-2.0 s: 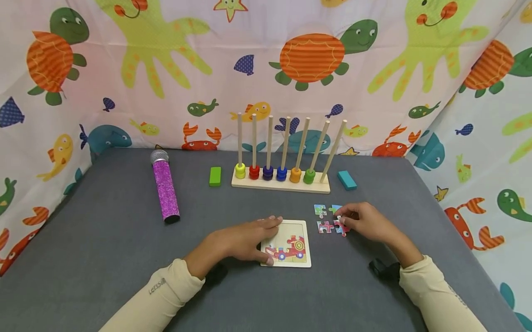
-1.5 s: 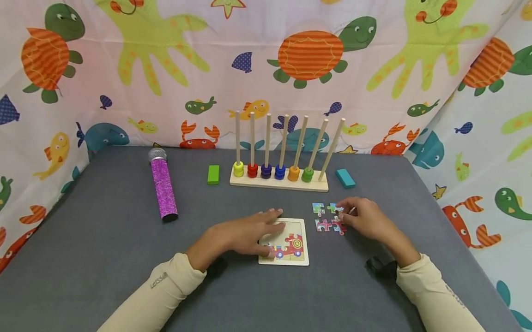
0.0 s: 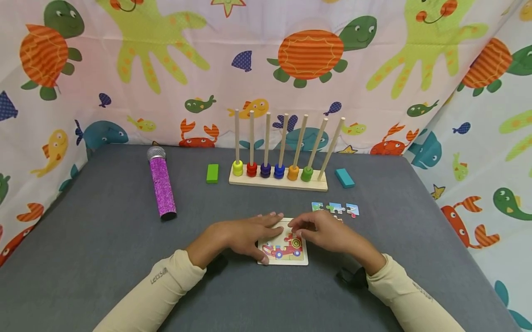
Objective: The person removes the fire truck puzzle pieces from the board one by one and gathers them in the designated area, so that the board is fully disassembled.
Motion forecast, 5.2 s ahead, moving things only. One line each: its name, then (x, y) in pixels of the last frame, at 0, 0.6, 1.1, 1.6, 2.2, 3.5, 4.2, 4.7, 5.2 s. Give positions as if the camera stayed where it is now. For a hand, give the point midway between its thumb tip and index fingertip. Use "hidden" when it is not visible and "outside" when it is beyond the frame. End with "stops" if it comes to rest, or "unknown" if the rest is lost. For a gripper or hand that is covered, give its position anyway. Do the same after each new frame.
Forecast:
red puzzle piece with yellow hose reel: (295, 242) (295, 241) (293, 242) (292, 239) (304, 230) (344, 224) (353, 224) stops
right hand: (295, 229) (291, 229) (291, 243) (293, 240) (304, 229) (341, 219) (351, 219) (352, 219) (335, 218)

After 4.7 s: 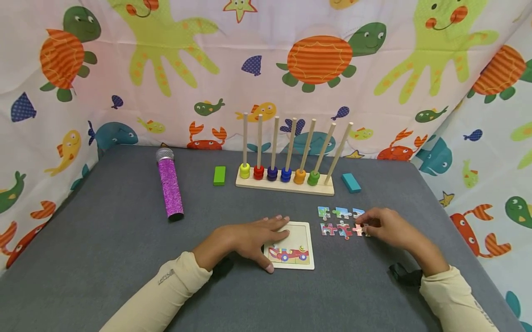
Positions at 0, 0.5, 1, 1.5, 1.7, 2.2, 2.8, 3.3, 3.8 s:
right hand: (360, 224) (342, 222) (313, 235) (286, 243) (280, 247) (280, 248) (279, 248) (278, 245) (274, 251)

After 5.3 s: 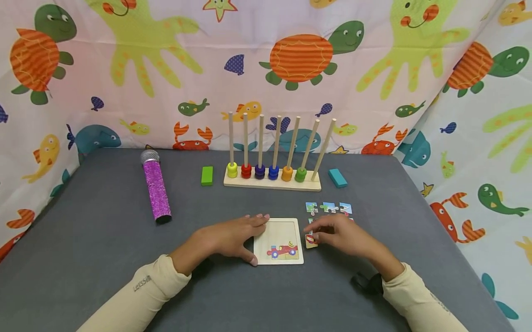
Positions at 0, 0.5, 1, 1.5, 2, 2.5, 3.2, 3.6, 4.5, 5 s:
puzzle piece with fire truck front wheel: (278, 253) (278, 253) (278, 253) (278, 253) (278, 253) (278, 253) (276, 252) (276, 253) (282, 245) (298, 240)
right hand: (311, 234) (319, 232) (320, 227) (307, 230) (288, 241) (284, 242) (279, 246) (280, 248) (286, 238) (302, 231)

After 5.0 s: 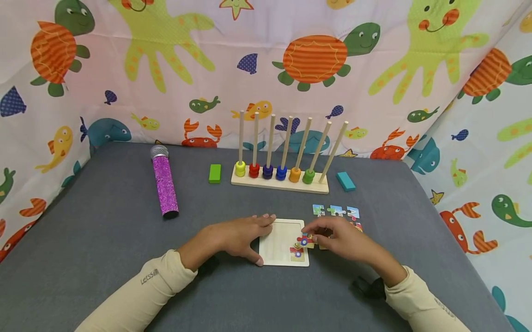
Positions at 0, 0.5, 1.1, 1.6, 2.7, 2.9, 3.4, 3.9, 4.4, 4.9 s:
puzzle piece with fire truck front wheel: (305, 243) (324, 241) (339, 242) (343, 244) hidden hidden hidden hidden hidden hidden
right hand: (310, 234) (326, 234) (341, 235) (343, 237) (323, 239) (314, 241) (301, 244) (299, 245) (297, 244) (296, 251)

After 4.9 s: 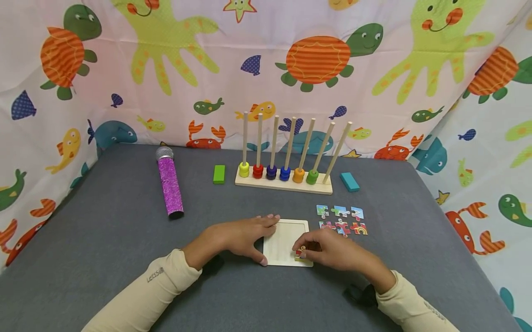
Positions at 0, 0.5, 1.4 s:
puzzle piece with fire truck rear wheel: (301, 253) (314, 249) hidden
right hand: (300, 251) (312, 245) unknown

